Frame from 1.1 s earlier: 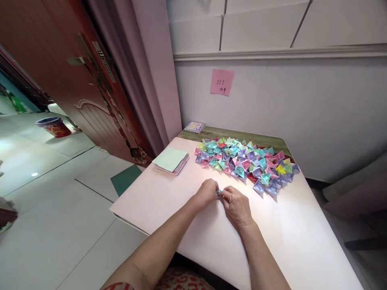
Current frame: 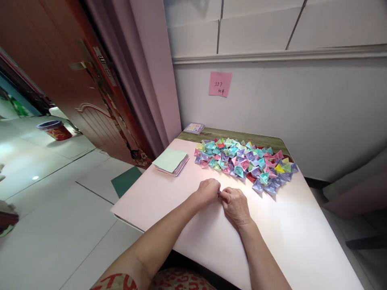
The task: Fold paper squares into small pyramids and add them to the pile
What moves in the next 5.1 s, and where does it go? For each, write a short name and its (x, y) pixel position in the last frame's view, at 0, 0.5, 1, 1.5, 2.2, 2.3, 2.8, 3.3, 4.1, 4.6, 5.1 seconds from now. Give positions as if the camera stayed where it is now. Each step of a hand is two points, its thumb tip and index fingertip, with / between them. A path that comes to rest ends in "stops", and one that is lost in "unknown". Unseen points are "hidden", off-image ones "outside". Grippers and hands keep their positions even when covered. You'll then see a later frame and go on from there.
right hand: (224, 197)/(220, 199) (226, 196)/(221, 199) (222, 193)/(222, 199) (221, 191)/(223, 198) (224, 189)/(223, 193) (224, 189)/(223, 193) (224, 190)/(222, 194) (224, 190)/(222, 194) (224, 190)/(222, 194) (224, 190)/(222, 193) (231, 185)/(229, 182)

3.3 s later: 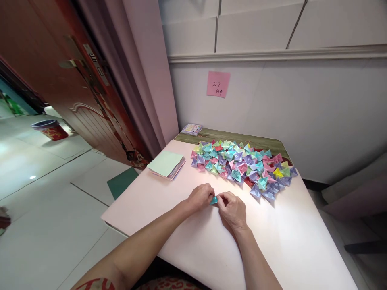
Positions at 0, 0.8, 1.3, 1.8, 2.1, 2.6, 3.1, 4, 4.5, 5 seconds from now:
teal paper pyramid: (214, 201) (215, 198) hidden hidden hidden (219, 196) (204, 164) hidden hidden hidden
left hand: (210, 197)/(215, 199) (214, 201)/(214, 200) (215, 197)/(214, 199) (210, 207)/(214, 202) (215, 198)/(215, 200) (213, 197)/(215, 197) (199, 165)/(202, 165) (189, 140)/(190, 141) (168, 179)/(169, 161) unknown
right hand: (220, 197)/(218, 201) (220, 197)/(218, 200) (220, 196)/(219, 200) (227, 191)/(226, 188) (227, 191)/(225, 189) (227, 192)/(225, 190) (227, 192)/(224, 191) (223, 191)/(223, 191) (223, 193)/(224, 192) (223, 196)/(224, 195)

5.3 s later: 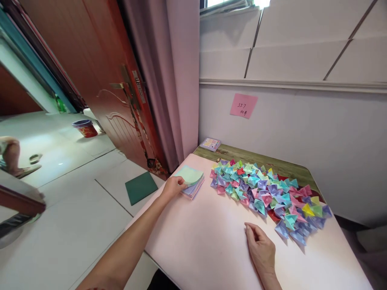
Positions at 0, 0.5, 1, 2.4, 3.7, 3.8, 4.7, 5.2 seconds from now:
light green paper square: (189, 174) (193, 175) (226, 226) (226, 219) (227, 212) (229, 212) (234, 212) (234, 217)
left hand: (187, 186)/(184, 188) (193, 186)/(196, 185) (208, 234)/(221, 236) (213, 225)/(218, 225) (235, 215)/(236, 214) (237, 216)/(237, 216) (243, 225)/(239, 217) (228, 205)/(230, 207)
right hand: (248, 228)/(247, 226) (249, 228)/(247, 224) (249, 238)/(241, 217) (231, 222)/(238, 224) (247, 227)/(241, 219) (248, 227)/(242, 224) (243, 219)/(240, 218) (241, 221)/(237, 221)

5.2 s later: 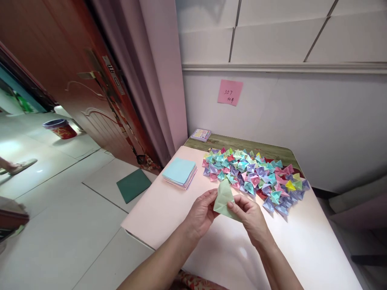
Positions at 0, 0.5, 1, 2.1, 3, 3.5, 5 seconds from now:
left hand: (218, 191)/(220, 192) (221, 200)/(220, 200) (219, 204)/(219, 209) (219, 200)/(225, 203) (224, 201)/(223, 207) (226, 209)/(226, 207) (214, 192)/(218, 195)
right hand: (230, 203)/(227, 204) (224, 199)/(227, 197) (219, 198)/(221, 201) (223, 198)/(221, 197) (229, 202)/(227, 197) (224, 204)/(225, 194) (229, 195)/(227, 204)

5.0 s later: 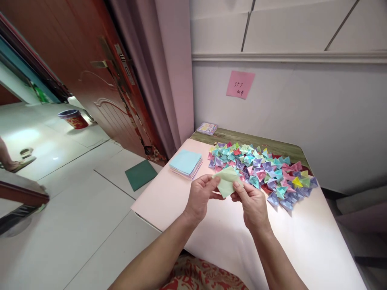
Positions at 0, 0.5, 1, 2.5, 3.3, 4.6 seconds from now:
light green paper square: (227, 181) (231, 184) (232, 184) (227, 185) (228, 186) (229, 191)
left hand: (221, 178)/(223, 183) (234, 187)/(233, 182) (235, 186)/(236, 184) (228, 189)/(228, 183) (226, 185)/(231, 187) (223, 185)/(222, 190)
right hand: (235, 183)/(232, 192) (239, 188)/(241, 177) (242, 196)/(241, 196) (237, 194)/(241, 183) (237, 204)/(231, 200) (233, 193)/(232, 196)

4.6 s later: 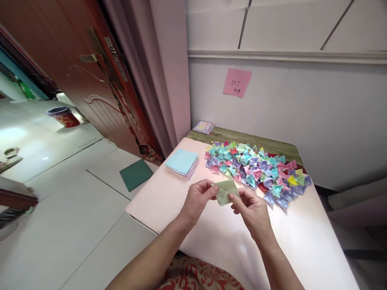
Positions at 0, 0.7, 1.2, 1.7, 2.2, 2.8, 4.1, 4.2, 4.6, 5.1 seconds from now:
light green paper square: (226, 192) (227, 183) (221, 181) (219, 189) (221, 188) (219, 193) (228, 198) (230, 198) (225, 193) (220, 189)
left hand: (220, 186)/(219, 191) (221, 184)/(218, 187) (217, 182)/(212, 179) (220, 188)/(216, 187) (219, 188)/(217, 193) (219, 190)/(216, 191) (226, 190)/(225, 191) (228, 192)/(227, 191) (226, 187)/(221, 188) (224, 191)/(223, 194)
right hand: (230, 194)/(229, 196) (231, 190)/(231, 187) (228, 187)/(231, 179) (223, 183)/(221, 189) (226, 184)/(224, 188) (222, 186)/(219, 186) (231, 190)/(228, 193) (233, 190)/(230, 194) (233, 189)/(230, 191) (228, 186)/(229, 178)

